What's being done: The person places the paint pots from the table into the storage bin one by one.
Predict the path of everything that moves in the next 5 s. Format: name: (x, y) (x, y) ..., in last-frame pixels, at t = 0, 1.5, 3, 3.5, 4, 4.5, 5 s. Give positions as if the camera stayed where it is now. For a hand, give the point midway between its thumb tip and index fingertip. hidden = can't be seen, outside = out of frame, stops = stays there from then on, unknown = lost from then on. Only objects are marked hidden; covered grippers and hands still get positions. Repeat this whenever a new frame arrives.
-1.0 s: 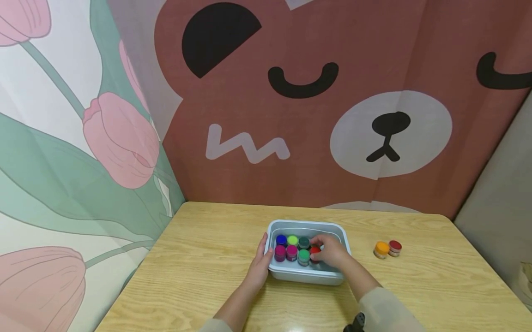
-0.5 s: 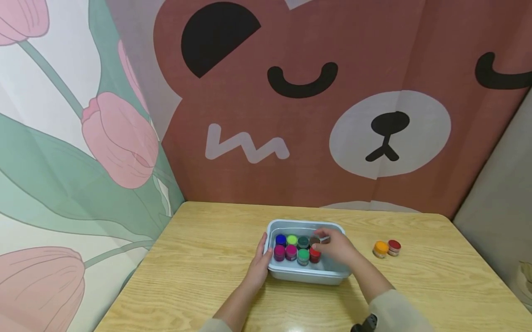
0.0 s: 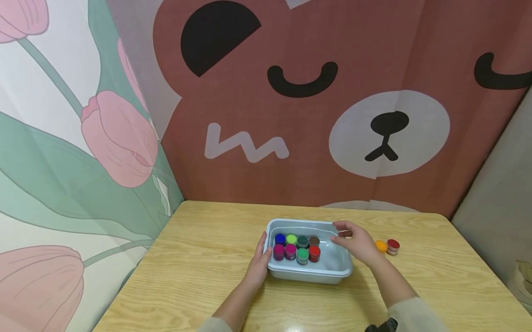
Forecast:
orange paint pot: (381, 246) (380, 247) (373, 246) (363, 235) (341, 230) (316, 237) (298, 244)
right hand: (334, 233) (381, 243) (374, 242) (363, 230) (340, 226) (314, 234) (296, 243)

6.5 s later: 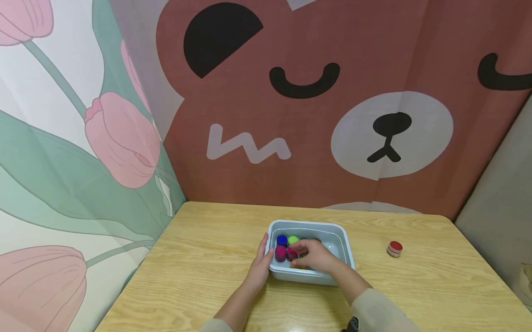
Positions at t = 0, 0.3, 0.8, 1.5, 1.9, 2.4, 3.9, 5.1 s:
dark red paint pot: (395, 249) (395, 249) (395, 249) (395, 249) (395, 249) hidden (396, 248) (375, 229)
right hand: (292, 257) (293, 256) (293, 254) (316, 241) (341, 234) (367, 232) (398, 241) (375, 225)

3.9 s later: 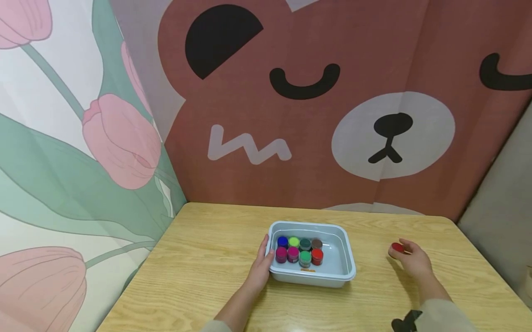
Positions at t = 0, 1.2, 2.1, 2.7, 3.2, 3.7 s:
dark red paint pot: (397, 250) (376, 231) (333, 229) (305, 243) (296, 252) hidden
right hand: (400, 243) (376, 227) (332, 226) (303, 241) (292, 252) unknown

